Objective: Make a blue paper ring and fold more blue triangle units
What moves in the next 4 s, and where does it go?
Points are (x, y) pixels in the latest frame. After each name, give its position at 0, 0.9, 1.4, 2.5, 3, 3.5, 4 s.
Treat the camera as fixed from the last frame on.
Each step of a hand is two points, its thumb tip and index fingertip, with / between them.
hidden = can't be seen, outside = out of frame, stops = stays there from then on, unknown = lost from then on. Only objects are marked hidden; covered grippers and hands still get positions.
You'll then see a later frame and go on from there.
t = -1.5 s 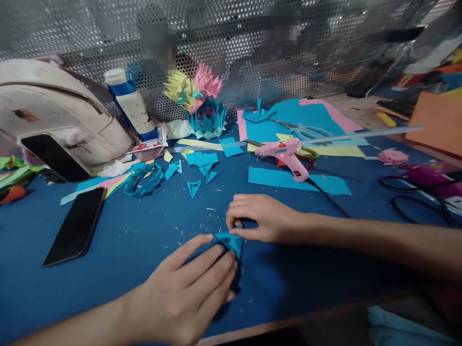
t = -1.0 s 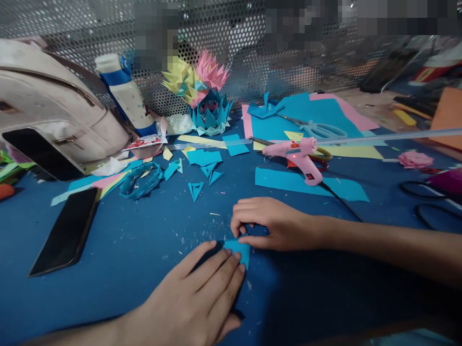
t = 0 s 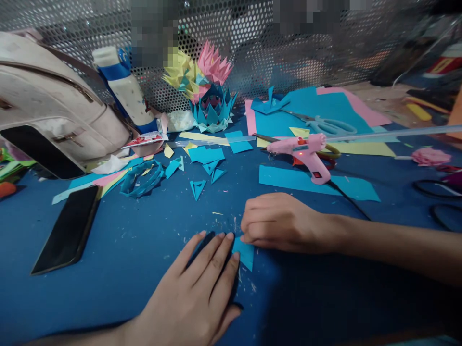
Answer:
left hand: (245, 303)/(241, 257) (243, 296)/(241, 256) (241, 296)/(240, 257) (241, 293)/(240, 257) (238, 288)/(239, 255) (238, 289)/(238, 255) (233, 289)/(243, 257)

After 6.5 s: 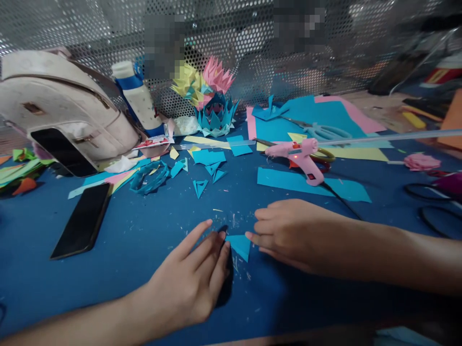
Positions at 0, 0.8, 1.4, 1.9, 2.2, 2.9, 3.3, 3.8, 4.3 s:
left hand: (228, 264)/(232, 245) (231, 236)/(229, 238) (243, 230)/(236, 236) (246, 226)/(243, 223) (241, 221)/(228, 238) (237, 219)/(221, 237) (241, 225)/(227, 242) (239, 226)/(225, 243) (246, 241)/(228, 249)
right hand: (259, 247)/(262, 249) (248, 243)/(249, 235) (251, 243)/(254, 236) (248, 241)/(247, 237) (245, 242)/(250, 241) (239, 242)/(244, 241) (234, 251)/(242, 247) (235, 253)/(248, 254) (238, 254)/(250, 259)

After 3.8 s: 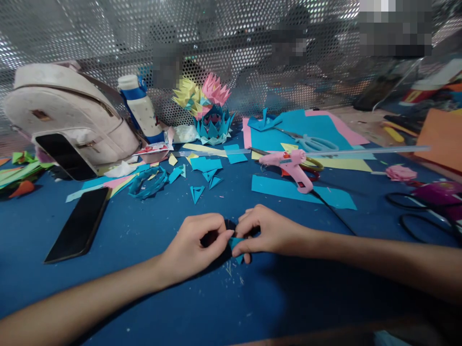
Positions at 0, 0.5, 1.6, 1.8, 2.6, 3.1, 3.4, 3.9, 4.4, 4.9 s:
folded blue paper triangle: (237, 248) (238, 250) (179, 184) (177, 188) stops
small blue paper square: (210, 163) (210, 163) (210, 163) (210, 163) (213, 165) (223, 179) (224, 220) (227, 220) (225, 222) (230, 220)
left hand: (232, 230)/(219, 246) (238, 244)/(221, 252) (172, 179)/(167, 192) (172, 182)/(167, 192) (223, 155)/(221, 149) (229, 166)/(226, 167) (223, 205)/(220, 204) (214, 200)/(217, 198) (216, 218)/(216, 211) (216, 227)/(225, 232)
right hand: (228, 256)/(241, 258) (231, 258)/(242, 263) (232, 235)/(224, 244) (232, 238)/(225, 247) (240, 248)/(233, 255) (240, 222)/(243, 236) (231, 218)/(237, 216) (233, 216)/(242, 221) (232, 224)/(246, 225) (240, 212)/(230, 217)

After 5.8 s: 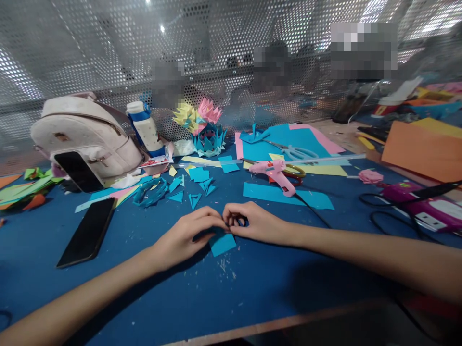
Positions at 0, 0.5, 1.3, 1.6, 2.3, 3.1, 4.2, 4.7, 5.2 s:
small blue paper square: (223, 241) (221, 238) (216, 235) (216, 236) (215, 239) stops
left hand: (216, 229)/(230, 229) (212, 257)/(221, 245) (205, 256)/(213, 243) (201, 254)/(213, 246) (203, 252)/(210, 244) (201, 256)/(211, 248) (202, 252)/(209, 246) (202, 255)/(211, 245) (201, 247)/(209, 239)
right hand: (230, 229)/(227, 227) (224, 231)/(226, 230) (226, 230)/(212, 230) (225, 232)/(213, 233) (227, 242)/(216, 243) (228, 235)/(219, 235) (223, 247)/(222, 249) stops

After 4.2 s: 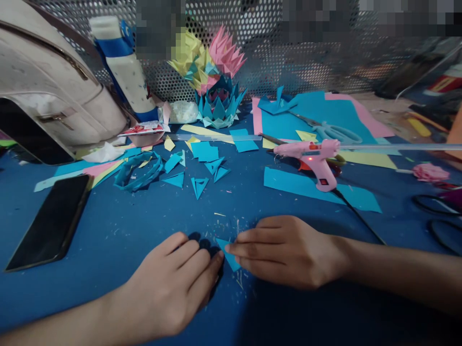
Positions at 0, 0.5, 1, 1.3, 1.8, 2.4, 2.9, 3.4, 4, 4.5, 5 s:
small blue paper square: (230, 255) (230, 255) (230, 255) (230, 256) (229, 257) (231, 257) (233, 257) (234, 255) (237, 256) (238, 255) (238, 250)
left hand: (213, 269)/(222, 257) (215, 277)/(226, 260) (212, 263)/(222, 248) (210, 259)/(221, 240) (216, 268)/(222, 251) (222, 282)/(230, 266) (220, 288)/(231, 265) (219, 285)/(232, 263) (223, 284)/(231, 267) (223, 283)/(232, 270) (217, 273)/(230, 256)
right hand: (248, 270)/(242, 265) (249, 269)/(242, 263) (250, 269)/(243, 263) (249, 269)/(244, 263) (248, 266)/(243, 263) (251, 267)/(242, 266) (245, 269)/(227, 252) (244, 264)/(231, 250) (258, 262)/(269, 262) (242, 280)/(247, 244) (242, 241)/(248, 240)

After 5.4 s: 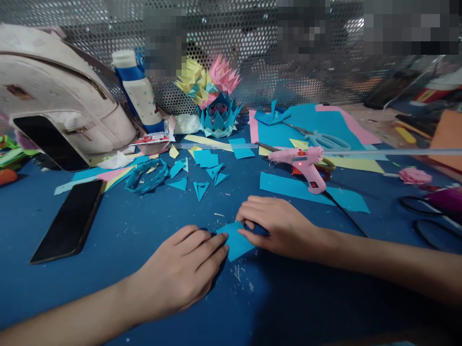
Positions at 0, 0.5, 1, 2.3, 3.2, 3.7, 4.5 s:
left hand: (218, 264)/(230, 249) (217, 257)/(227, 239) (220, 261)/(231, 238) (214, 254)/(224, 242) (213, 260)/(225, 240) (212, 262)/(222, 242) (207, 275)/(226, 242)
right hand: (239, 228)/(244, 229) (245, 232)/(238, 235) (250, 237)/(234, 236) (248, 241)/(237, 238) (248, 243)/(243, 241) (247, 243)/(241, 241) (245, 241)/(236, 239)

